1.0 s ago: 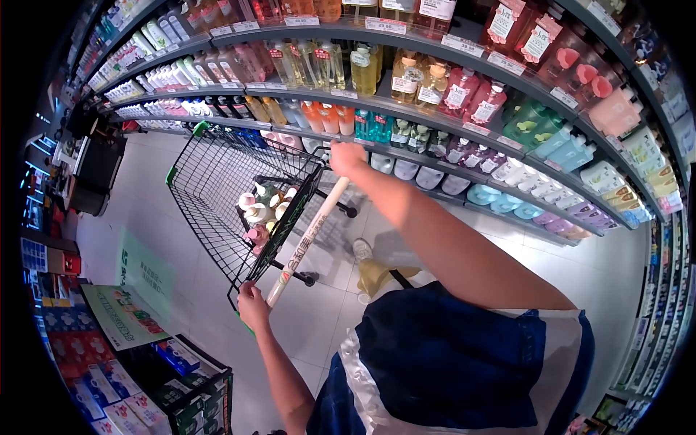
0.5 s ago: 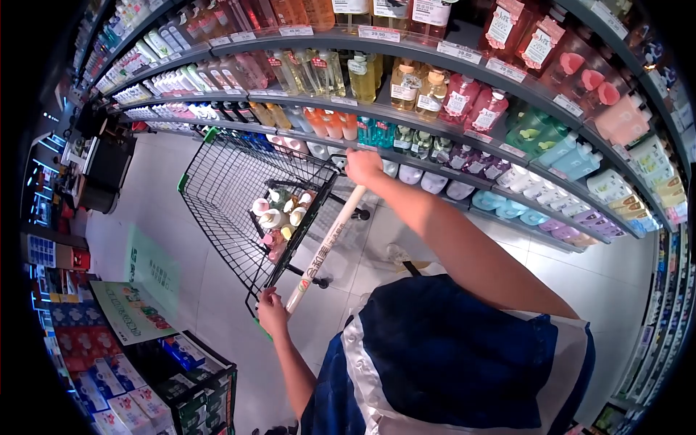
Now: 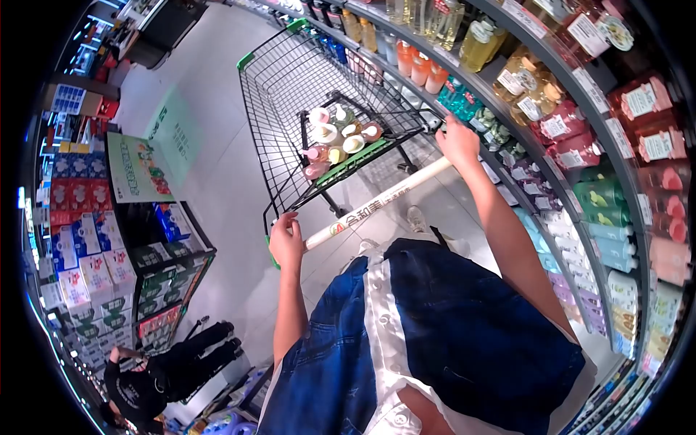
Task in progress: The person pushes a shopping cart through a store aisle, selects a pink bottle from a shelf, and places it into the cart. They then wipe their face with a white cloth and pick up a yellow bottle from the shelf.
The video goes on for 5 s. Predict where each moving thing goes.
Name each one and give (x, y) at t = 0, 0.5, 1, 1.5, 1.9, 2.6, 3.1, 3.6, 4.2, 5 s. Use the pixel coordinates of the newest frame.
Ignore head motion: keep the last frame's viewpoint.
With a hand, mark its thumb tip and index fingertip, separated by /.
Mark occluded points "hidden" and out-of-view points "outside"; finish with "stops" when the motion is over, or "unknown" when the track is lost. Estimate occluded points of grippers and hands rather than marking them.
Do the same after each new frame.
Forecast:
black wire shopping cart with green trim: (324, 125) (325, 124) (335, 120) (345, 117) (352, 110) (333, 113) (312, 125) (279, 129) (259, 126) (294, 101)
yellow pump bottle with white label: (536, 102) (536, 102) (536, 102) (536, 102) (536, 102) (536, 102) (532, 106) (540, 117) (372, 56) (321, 79)
left hand: (293, 222)/(294, 216) (295, 222)/(294, 216) (289, 216)/(285, 208) (289, 211)/(287, 205) (289, 212)/(288, 206) (287, 212)/(286, 208) (285, 214)/(283, 210) (287, 218)/(281, 210) (278, 216)/(270, 205) (274, 206)/(268, 192)
right hand: (440, 131)/(450, 126) (444, 126)/(445, 118) (442, 122)/(442, 116) (439, 120)/(440, 113) (441, 121)/(443, 114) (552, 100)/(555, 98) (537, 93)/(546, 86) (554, 103)/(569, 93) (377, 28)/outside (318, 79)/(320, 70)

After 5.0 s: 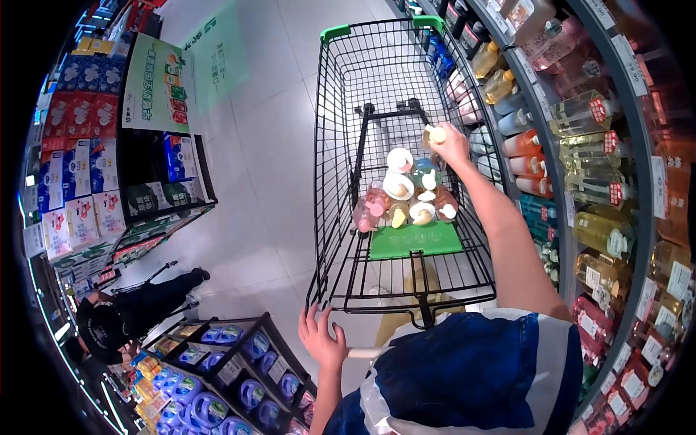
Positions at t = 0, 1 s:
yellow pump bottle with white label: (434, 139) (438, 161)
right hand: (432, 141)/(440, 129) (453, 185)/(451, 168)

